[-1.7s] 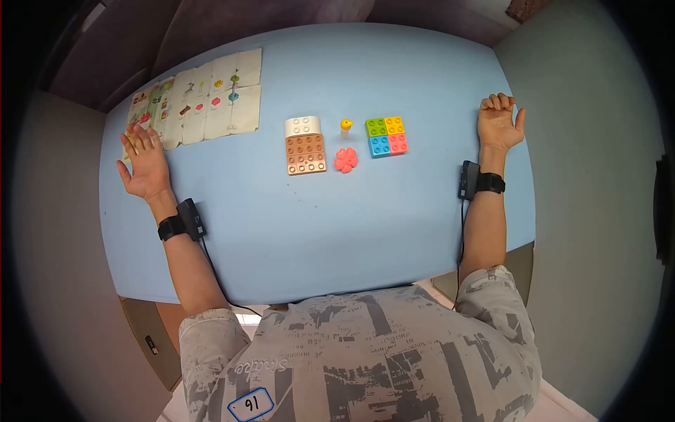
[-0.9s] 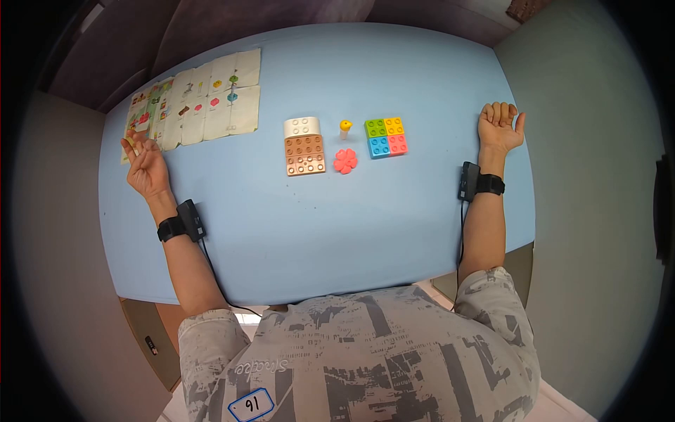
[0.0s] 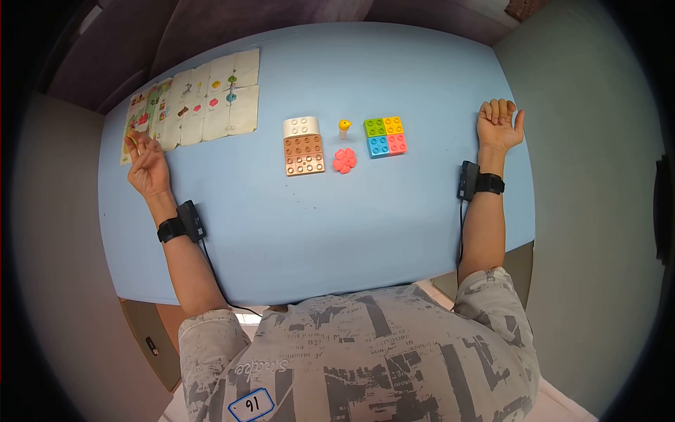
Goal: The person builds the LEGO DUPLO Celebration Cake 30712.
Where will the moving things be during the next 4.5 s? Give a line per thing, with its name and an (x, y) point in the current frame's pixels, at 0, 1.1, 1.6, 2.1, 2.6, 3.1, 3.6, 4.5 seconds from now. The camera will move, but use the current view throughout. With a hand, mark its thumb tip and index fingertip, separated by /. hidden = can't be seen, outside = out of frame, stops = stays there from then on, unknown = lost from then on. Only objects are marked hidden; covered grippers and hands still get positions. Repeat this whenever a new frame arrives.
brown 2x4 plate: (305, 166) (308, 166) (310, 195) (321, 196) (341, 194) (333, 196) hidden hidden
blue square brick: (378, 147) (378, 147) (375, 151) (379, 161) (368, 171) (351, 185) (332, 192) (329, 191)
pink square brick: (397, 143) (396, 144) (396, 152) (397, 157) (387, 174) (371, 186) (346, 193) (350, 188)
left hand: (145, 153)/(128, 137) (295, 177)/(302, 154) (305, 202)/(305, 183) (315, 206)/(318, 183) (333, 207)/(333, 184) (335, 211)/(333, 175) (329, 205)/(324, 185) (290, 164)/(286, 142)
right hand: (523, 108)/(513, 111) (391, 154)/(393, 140) (392, 166)/(388, 138) (392, 172)/(389, 146) (378, 189)/(382, 165) (365, 197)/(371, 180) (346, 200)/(353, 189) (375, 165)/(378, 137)

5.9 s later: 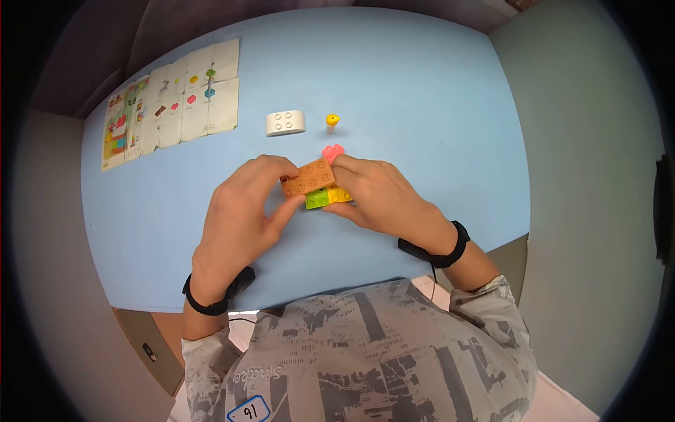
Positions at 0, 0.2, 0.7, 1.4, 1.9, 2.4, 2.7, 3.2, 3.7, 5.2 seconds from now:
brown 2x4 plate: (308, 179) (319, 188) (329, 194) (328, 172) (328, 172) (327, 173) (320, 175) (316, 174) (332, 172) (348, 115)
green square brick: (316, 198) (325, 203) hidden hidden hidden hidden hidden hidden hidden (336, 127)
pink flower piece: (333, 155) (333, 155) (333, 155) (330, 147) (341, 148) (350, 149) (331, 170) (328, 170) (333, 168) (351, 110)
toy candle with yellow flame: (332, 122) (332, 122) (332, 122) (332, 122) (332, 122) (332, 122) (332, 122) (332, 122) (332, 122) (277, 111)
left hand: (295, 196)/(291, 172) (309, 207)/(308, 180) (315, 211)/(313, 184) (313, 190)/(310, 168) (313, 190)/(308, 170) (313, 188)/(309, 168) (323, 183)/(313, 164) (325, 184)/(312, 159) (308, 147)/(312, 107) (283, 138)/(277, 91)
right hand: (331, 212)/(337, 184) (332, 212)/(330, 166) (338, 206)/(341, 179) (346, 153)/(329, 143) (348, 148)/(345, 144) (365, 145)/(358, 141) (350, 167)/(345, 160) (346, 169)/(341, 162) (347, 188)/(354, 156) (360, 132)/(367, 101)

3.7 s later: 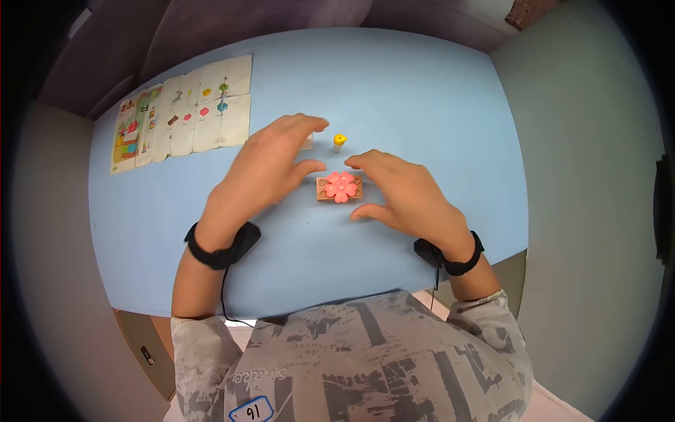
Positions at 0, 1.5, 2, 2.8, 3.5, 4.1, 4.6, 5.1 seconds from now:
brown 2x4 plate: (339, 189) (355, 138) (353, 137) (353, 137) (353, 137) (353, 137) (353, 137) hidden
white rounded brick: (307, 141) (294, 140) (295, 141) (298, 141) (306, 136) (320, 135) (344, 132) (353, 132)
pink flower piece: (340, 186) (357, 131) (358, 130) (356, 132) (355, 135) (355, 134) (379, 107) (377, 126)
toy candle with yellow flame: (339, 141) (287, 129) (289, 131) (288, 132) (294, 123) (306, 123) (337, 115) (363, 116)
left hand: (316, 165)/(322, 127) (292, 155)/(288, 110) (294, 156)/(292, 101) (293, 153)/(294, 115) (302, 146)/(300, 109) (314, 146)/(312, 110) (340, 144)/(338, 106) (363, 143)/(353, 112)
right hand: (352, 205)/(359, 174) (365, 152)/(373, 122) (361, 147)/(362, 112) (362, 142)/(357, 124) (360, 143)/(361, 127) (358, 142)/(358, 125) (368, 123)/(371, 88) (368, 145)/(372, 116)

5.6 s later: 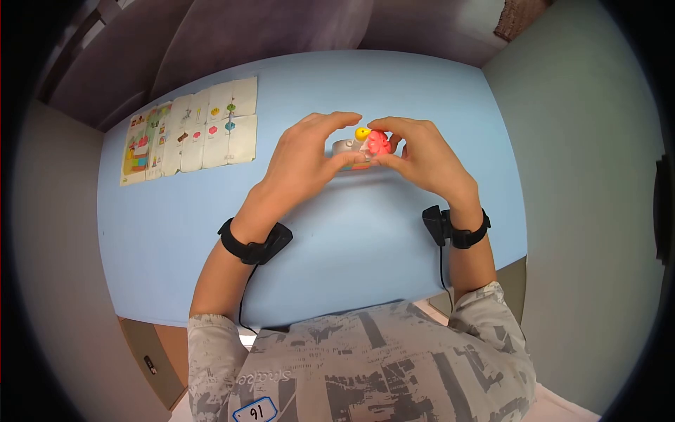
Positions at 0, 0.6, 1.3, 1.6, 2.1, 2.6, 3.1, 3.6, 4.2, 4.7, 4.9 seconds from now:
white rounded brick: (349, 149) (349, 149) (349, 149) (349, 149) (349, 149) (345, 155) (345, 157) (345, 157) (386, 136) (384, 154) (384, 154)
pink flower piece: (378, 143) (369, 144) (354, 152) (357, 152) (353, 148) (352, 149) (352, 149) (353, 150) (395, 131) (392, 150) (392, 150)
toy candle with yellow flame: (362, 135) (343, 126) (343, 127) (355, 132) (353, 133) (354, 134) (355, 134) (355, 133) (409, 114) (402, 136) (402, 136)
left hand: (364, 153)/(356, 119) (347, 135)/(342, 127) (345, 141)/(338, 126) (350, 148)/(350, 132) (349, 156)/(335, 122) (350, 168)/(338, 145) (342, 167)/(336, 144) (343, 169)/(335, 146) (337, 168)/(336, 145) stops
right hand: (372, 158)/(373, 130) (365, 157)/(364, 135) (344, 161)/(354, 151) (342, 171)/(353, 148) (351, 170)/(357, 132) (349, 167)/(355, 140) (357, 161)/(359, 148) (357, 160)/(358, 148) (391, 145)/(397, 126) (413, 153)/(418, 124) (374, 166)/(375, 136)

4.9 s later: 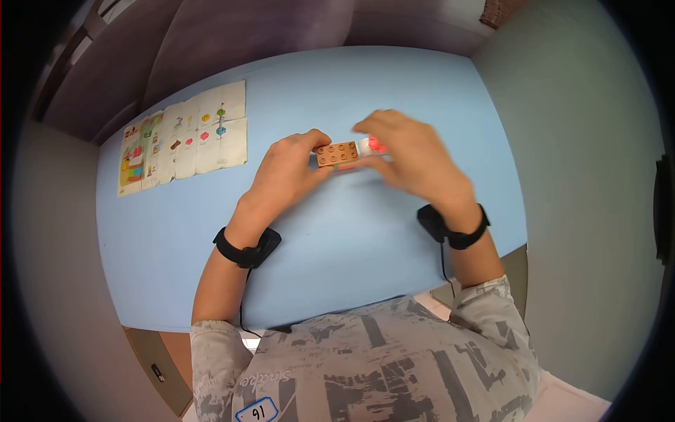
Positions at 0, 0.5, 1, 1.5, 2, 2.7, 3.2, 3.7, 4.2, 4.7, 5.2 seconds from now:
brown 2x4 plate: hidden hidden hidden hidden hidden hidden (326, 167) (311, 165) stops
brown 2x4 plate: (336, 154) (332, 155) (358, 194) stops
pink square brick: (346, 167) (343, 168) (346, 168) hidden hidden (326, 157) (337, 165) (311, 163) stops
green square brick: hidden hidden (327, 158) (329, 159) (326, 162) (323, 165) (317, 166) (311, 167) stops
yellow square brick: hidden hidden (347, 155) (343, 159) (325, 154) (328, 140) (338, 151) (308, 147) stops
white rounded brick: (369, 147) (369, 147) (369, 147) (369, 147) (369, 147) (369, 147) (369, 147) (369, 147) (368, 148) (334, 188) (315, 200)
pink flower piece: (377, 143) (377, 143) (377, 143) (377, 143) (377, 143) (377, 143) (377, 143) (377, 143) (378, 144) (360, 175) (359, 190)
toy candle with yellow flame: (389, 129) (389, 129) (389, 129) (389, 129) (389, 129) (389, 129) (389, 129) (389, 129) (393, 129) (391, 154) (373, 182)
left hand: (327, 166)/(323, 144) (329, 167)/(323, 137) (326, 168)/(323, 147) (328, 172)/(324, 145) (328, 172)/(320, 143) (320, 173)/(320, 129) (320, 175)/(320, 151) (299, 178)/(296, 148) (307, 180)/(300, 140) (335, 198)/(332, 166) (308, 212)/(311, 186)
right hand: (361, 161)/(361, 131) (351, 160)/(348, 155) (370, 202)/(367, 185) (356, 173)/(348, 155) (347, 174)/(336, 154) (327, 169)/(329, 135) (335, 170)/(342, 145) (394, 170)/(400, 135) (374, 151)/(379, 135) (358, 184)/(357, 163) (360, 201)/(360, 181)

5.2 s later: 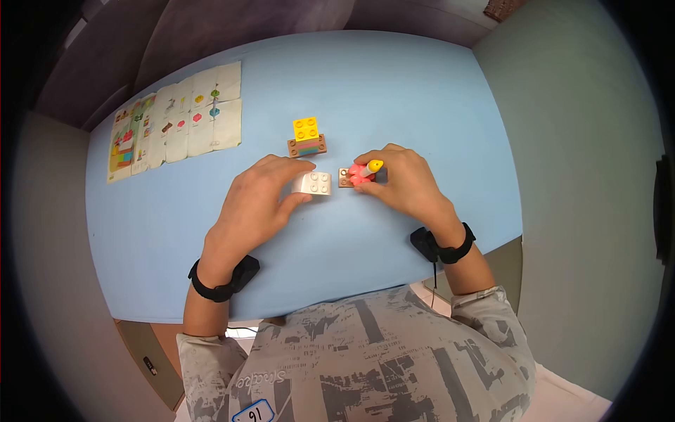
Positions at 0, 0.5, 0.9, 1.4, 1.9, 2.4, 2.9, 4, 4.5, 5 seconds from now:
white rounded brick: (313, 184) (357, 176) (352, 177) (349, 176) (349, 175) (351, 174) (357, 154) (346, 143) stops
pink flower piece: (361, 174) (379, 163) (365, 173) (360, 172) (359, 172) (360, 172) (366, 151) (348, 136) stops
toy candle with yellow flame: (373, 167) (400, 154) (376, 164) (369, 163) (366, 165) (289, 95) (301, 112) (306, 117) stops
left hand: (305, 196)/(309, 169) (350, 189)/(351, 165) (353, 190)/(349, 168) (350, 185)/(345, 167) (356, 181)/(353, 157) (303, 104)/(297, 91) (304, 118)/(301, 106) (254, 146)/(242, 120) (133, 140)/(140, 164) (148, 140)/(147, 164)
right hand: (359, 186)/(359, 165) (376, 176)/(377, 149) (364, 184)/(365, 165) (360, 185)/(357, 162) (358, 183)/(361, 164) (360, 182)/(359, 161) (371, 157)/(366, 141) (388, 121)/(396, 113) (461, 92)/(450, 107) (458, 94)/(446, 110)

